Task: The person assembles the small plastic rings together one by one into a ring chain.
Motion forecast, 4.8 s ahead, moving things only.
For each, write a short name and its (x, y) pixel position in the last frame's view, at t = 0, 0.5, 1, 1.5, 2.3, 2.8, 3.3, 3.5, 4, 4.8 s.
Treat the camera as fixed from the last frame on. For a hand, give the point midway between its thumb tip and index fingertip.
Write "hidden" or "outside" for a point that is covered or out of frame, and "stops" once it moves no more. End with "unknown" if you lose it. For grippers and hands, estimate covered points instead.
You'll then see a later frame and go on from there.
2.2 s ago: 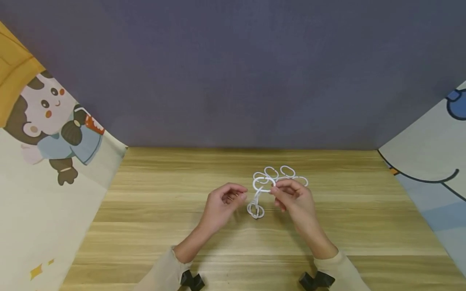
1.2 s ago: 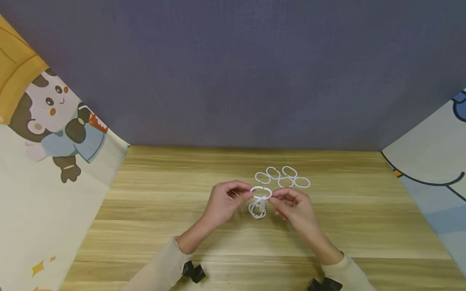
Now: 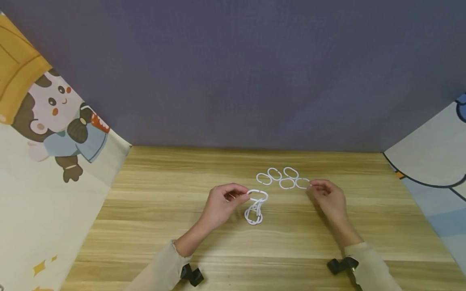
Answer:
white plastic ring: (303, 184) (303, 184) (304, 187) (308, 191) (307, 191) (298, 192) (287, 196) (281, 199) (275, 202) (278, 191)
left hand: (252, 196) (252, 198) (253, 198) (253, 199) (254, 199) (256, 200) (258, 202) (259, 202) stops
right hand: (313, 187) (315, 184) (315, 186) (318, 187) (315, 187) (305, 186) (293, 189) (287, 191) (280, 195) (288, 188)

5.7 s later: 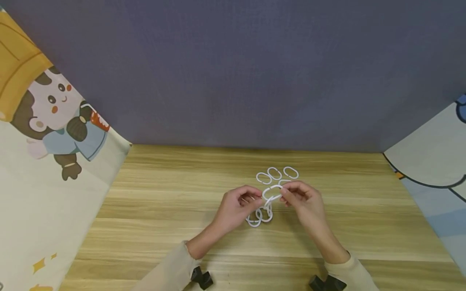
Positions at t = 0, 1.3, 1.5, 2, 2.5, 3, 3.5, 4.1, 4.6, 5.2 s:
white plastic ring: (273, 193) (262, 195) (260, 193) (257, 193) (256, 193) (256, 193) (260, 188) (259, 194) (262, 194) (264, 197)
white plastic ring: (285, 184) (285, 184) (285, 184) (285, 184) (287, 185) (287, 188) (290, 182) (288, 181) (284, 179) (276, 187)
left hand: (265, 200) (255, 196) (253, 194) (251, 191) (251, 191) (251, 190) (253, 189) (252, 194) (255, 194) (256, 200)
right hand: (285, 191) (291, 191) (295, 187) (297, 184) (295, 183) (295, 185) (297, 180) (296, 178) (291, 178) (286, 189)

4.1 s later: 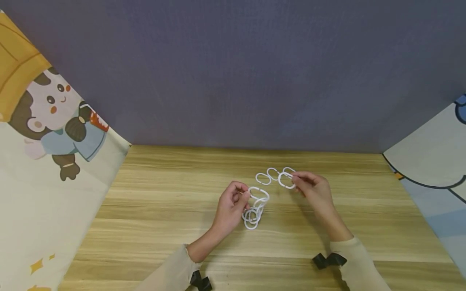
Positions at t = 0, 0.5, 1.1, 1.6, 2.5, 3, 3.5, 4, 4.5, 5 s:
white plastic ring: (287, 180) (282, 178) (275, 186) (275, 184) (276, 192) (278, 194) (276, 196) (273, 200) (270, 201) (268, 200)
left hand: (251, 194) (254, 194) (256, 200) (261, 200) (255, 199) (257, 201) (265, 203) (268, 204) (262, 200) (260, 199)
right hand: (296, 177) (290, 178) (285, 189) (285, 188) (286, 190) (286, 190) (283, 192) (279, 195) (281, 194) (295, 183)

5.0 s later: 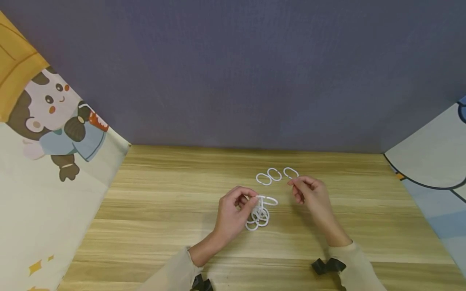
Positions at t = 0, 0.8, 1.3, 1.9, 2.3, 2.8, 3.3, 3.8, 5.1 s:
white plastic ring: (291, 173) (291, 173) (291, 173) (292, 179) (294, 177) (296, 182) (283, 189) (273, 197) (277, 201)
right hand: (295, 183) (305, 174) (298, 171) (300, 176) (302, 175) (303, 178) (292, 191) (282, 199) (283, 194)

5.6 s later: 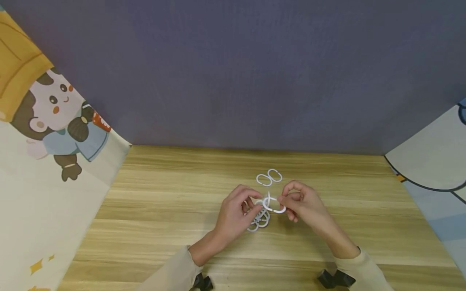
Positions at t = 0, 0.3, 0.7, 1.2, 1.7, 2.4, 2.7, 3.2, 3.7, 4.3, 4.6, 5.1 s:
white plastic ring: (275, 205) (273, 208) (267, 206) (263, 210) (262, 206) (261, 210) (261, 210) (262, 209) (261, 201) (259, 199) (258, 200) (258, 203)
white plastic ring: (275, 175) (275, 175) (275, 175) (275, 175) (275, 175) (277, 181) (280, 178) (287, 180) (286, 179) (275, 185) (268, 190) (264, 196)
left hand: (265, 204) (265, 207) (260, 208) (255, 212) (256, 210) (254, 213) (254, 212) (254, 212) (256, 209) (256, 209) (257, 210) (256, 213)
right hand: (282, 201) (280, 203) (281, 197) (288, 188) (284, 183) (282, 187) (287, 183) (297, 182) (297, 180) (287, 186) (281, 191) (277, 197)

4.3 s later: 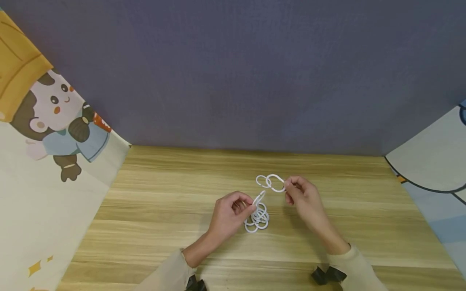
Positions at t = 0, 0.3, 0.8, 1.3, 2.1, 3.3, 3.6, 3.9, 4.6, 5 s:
white plastic ring: (276, 184) (269, 188) (266, 194) (275, 198) (273, 208) (266, 208) stops
right hand: (288, 185) (281, 191) (277, 196) (286, 192) (283, 198) (275, 202) (278, 199) (280, 193) (278, 181) (274, 181)

